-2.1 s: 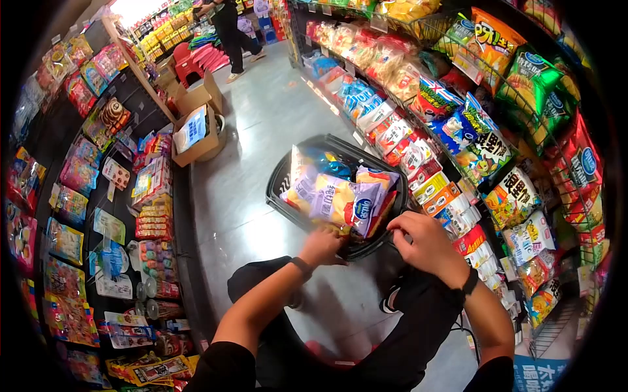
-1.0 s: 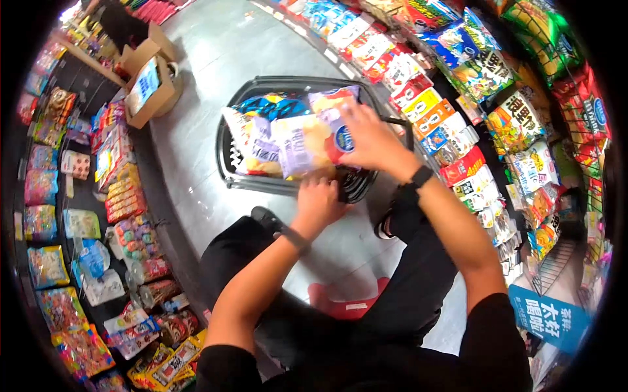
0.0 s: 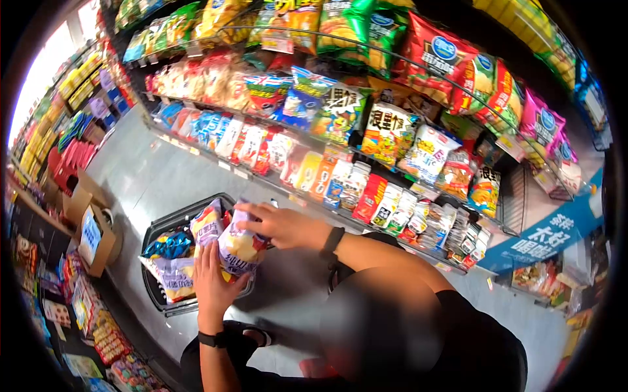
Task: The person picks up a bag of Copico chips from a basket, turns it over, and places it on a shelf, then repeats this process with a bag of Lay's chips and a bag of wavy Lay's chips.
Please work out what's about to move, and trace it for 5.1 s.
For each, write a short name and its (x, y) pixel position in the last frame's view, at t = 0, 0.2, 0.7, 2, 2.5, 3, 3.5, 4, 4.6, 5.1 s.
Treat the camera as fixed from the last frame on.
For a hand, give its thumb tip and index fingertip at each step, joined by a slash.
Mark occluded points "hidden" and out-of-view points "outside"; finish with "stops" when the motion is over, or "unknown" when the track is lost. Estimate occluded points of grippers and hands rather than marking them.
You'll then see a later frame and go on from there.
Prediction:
purple Copico chip bag: (242, 243) (245, 241) (241, 196) (224, 225) (230, 225) (229, 227) (229, 228) (230, 229) (231, 230) (234, 219)
left hand: (242, 274)/(214, 240) (246, 269)/(222, 237) (252, 225)/(238, 210) (213, 237)/(208, 222) (221, 236)/(208, 224) (220, 237)/(215, 224) (219, 236)/(218, 224) (219, 237)/(218, 225) (218, 238)/(220, 229) (243, 240)/(227, 231)
right hand: (272, 232)/(242, 224) (274, 234)/(243, 227) (260, 223)/(259, 187) (239, 243)/(236, 222) (241, 234)/(237, 212) (241, 233)/(236, 216) (241, 232)/(236, 220) (241, 233)/(235, 221) unknown

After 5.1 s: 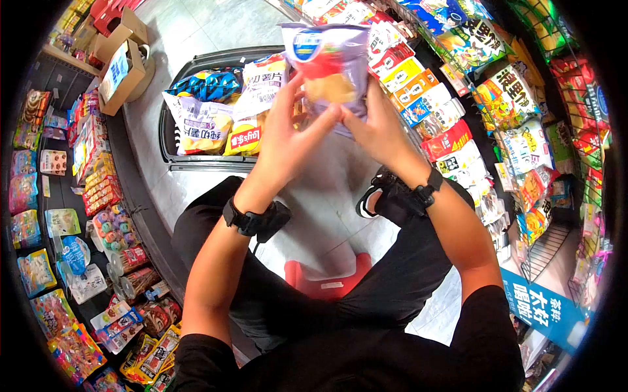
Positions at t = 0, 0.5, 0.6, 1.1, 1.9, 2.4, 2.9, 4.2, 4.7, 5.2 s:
purple Copico chip bag: (329, 76) (312, 100) (312, 101) (318, 92) (330, 83) (315, 70) (431, 77) (497, 77) stops
left hand: (334, 108)/(310, 87) (285, 86)/(308, 79) (285, 87)/(307, 81) (302, 88)/(302, 73) (301, 86)/(273, 69) (311, 85)/(314, 69) (419, 111)/(409, 87) (382, 126)/(387, 116) (20, 225)/(21, 204) unknown
right hand: (336, 105)/(354, 68) (361, 87)/(348, 61) (357, 89)/(337, 78) (352, 91)/(340, 69) (352, 84)/(347, 64) (364, 121)/(386, 58) (449, 112)/(466, 91) (497, 104)/(513, 101) (493, 121)/(489, 109) (348, 134)/(344, 128)

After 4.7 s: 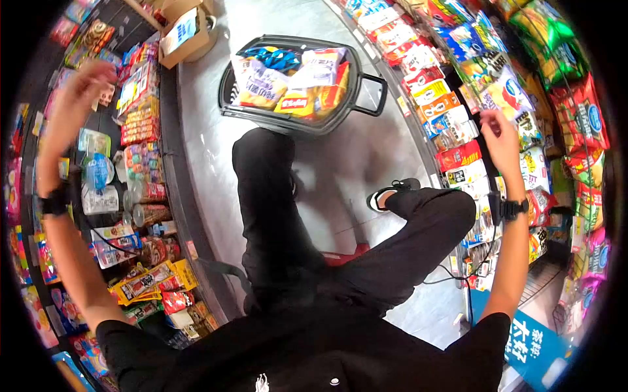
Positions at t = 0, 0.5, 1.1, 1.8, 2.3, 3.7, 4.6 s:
purple Copico chip bag: (318, 69) (318, 69) (319, 66) (325, 62) (352, 63) (361, 80) (362, 83)
left hand: (102, 80)/(110, 68) outside (312, 88)/(310, 69) (309, 70)/(301, 62) (336, 63)/(330, 53) (352, 75)/(356, 75) (351, 78)/(355, 76)
right hand: (485, 122)/(483, 112) (372, 106)/(371, 103) (325, 72)/(333, 70) (337, 76)/(335, 72) (364, 82)/(366, 70) (378, 65)/(373, 59) (379, 70)/(373, 64)

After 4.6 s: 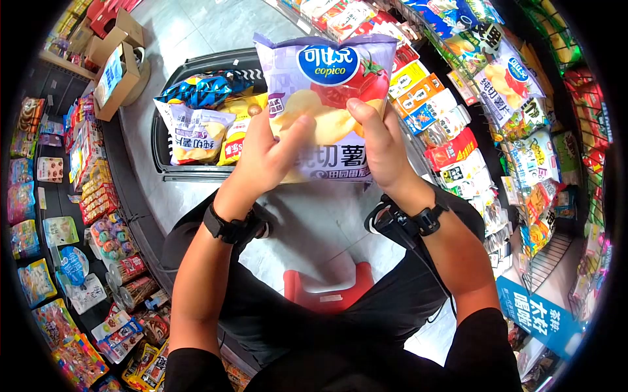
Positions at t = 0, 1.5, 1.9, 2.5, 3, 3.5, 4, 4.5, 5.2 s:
purple Copico chip bag: (324, 108) (322, 105) (321, 106) (319, 105) (319, 105) (332, 95) (283, 66) (296, 86) (336, 73)
left hand: (306, 119)/(312, 108) (302, 117)/(310, 104) (302, 117)/(309, 107) (300, 118)/(307, 108) (300, 119)/(308, 110) (302, 104)/(285, 80) (310, 108)/(268, 64) (266, 100)/(280, 79) (287, 101)/(265, 65)
right hand: (352, 98)/(338, 83) (346, 95)/(336, 81) (343, 96)/(334, 78) (343, 95)/(335, 76) (342, 95)/(334, 78) (350, 85)/(347, 72) (328, 115)/(328, 65) (344, 84)/(323, 76) (342, 84)/(346, 67)

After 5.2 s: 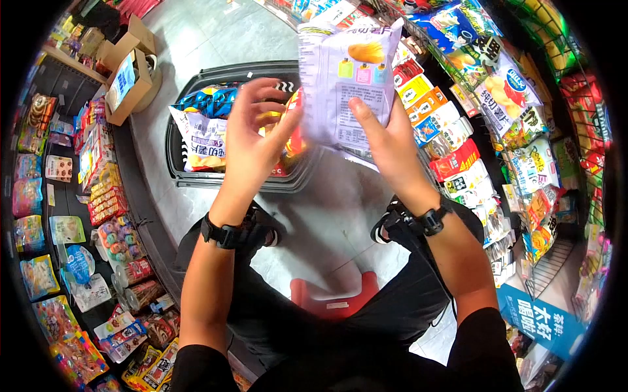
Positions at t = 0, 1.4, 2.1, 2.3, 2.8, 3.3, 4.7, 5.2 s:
purple Copico chip bag: (348, 90) (332, 74) (511, 146) (529, 155) (531, 145) (536, 151) stops
yellow and red Copico chip bag: (293, 132) (293, 132) (293, 132) (293, 132) (293, 132) (293, 132) (304, 106) (347, 139)
left hand: (305, 114)/(284, 80) (299, 117)/(298, 79) (491, 177)/(491, 118) (520, 177)/(525, 133) (522, 155)/(524, 142) (430, 134)/(426, 127) (289, 138)/(281, 101) (322, 157)/(299, 89)
right hand: (354, 100)/(357, 84) (367, 108)/(368, 78) (523, 192)/(522, 169) (536, 189)/(535, 178) (530, 169)/(537, 167) (519, 173)/(527, 164) (347, 99)/(341, 89) (377, 113)/(368, 94)

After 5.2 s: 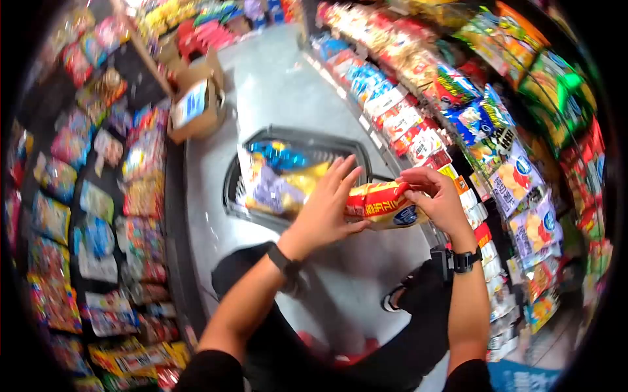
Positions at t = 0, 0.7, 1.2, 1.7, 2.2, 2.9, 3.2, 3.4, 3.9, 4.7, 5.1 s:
yellow and red Copico chip bag: (385, 204) (376, 190) (361, 184) stops
left hand: (363, 217)/(359, 165) (353, 192)/(355, 167) (351, 178)/(352, 173) (349, 180)/(350, 175) (336, 176)/(344, 182) (335, 175)/(345, 179) (336, 175)/(344, 183) (335, 175)/(343, 183) (335, 176)/(346, 180) (336, 177)/(348, 178) (339, 176)/(348, 171)
right hand: (407, 190)/(403, 176) (419, 160)/(398, 151) (381, 174)/(377, 161) (376, 177)/(376, 164) (389, 177)/(379, 168) (389, 177)/(379, 170) (388, 177)/(379, 170) (388, 177)/(379, 170) (388, 178)/(380, 168) (387, 177)/(376, 170) (387, 175)/(374, 176)

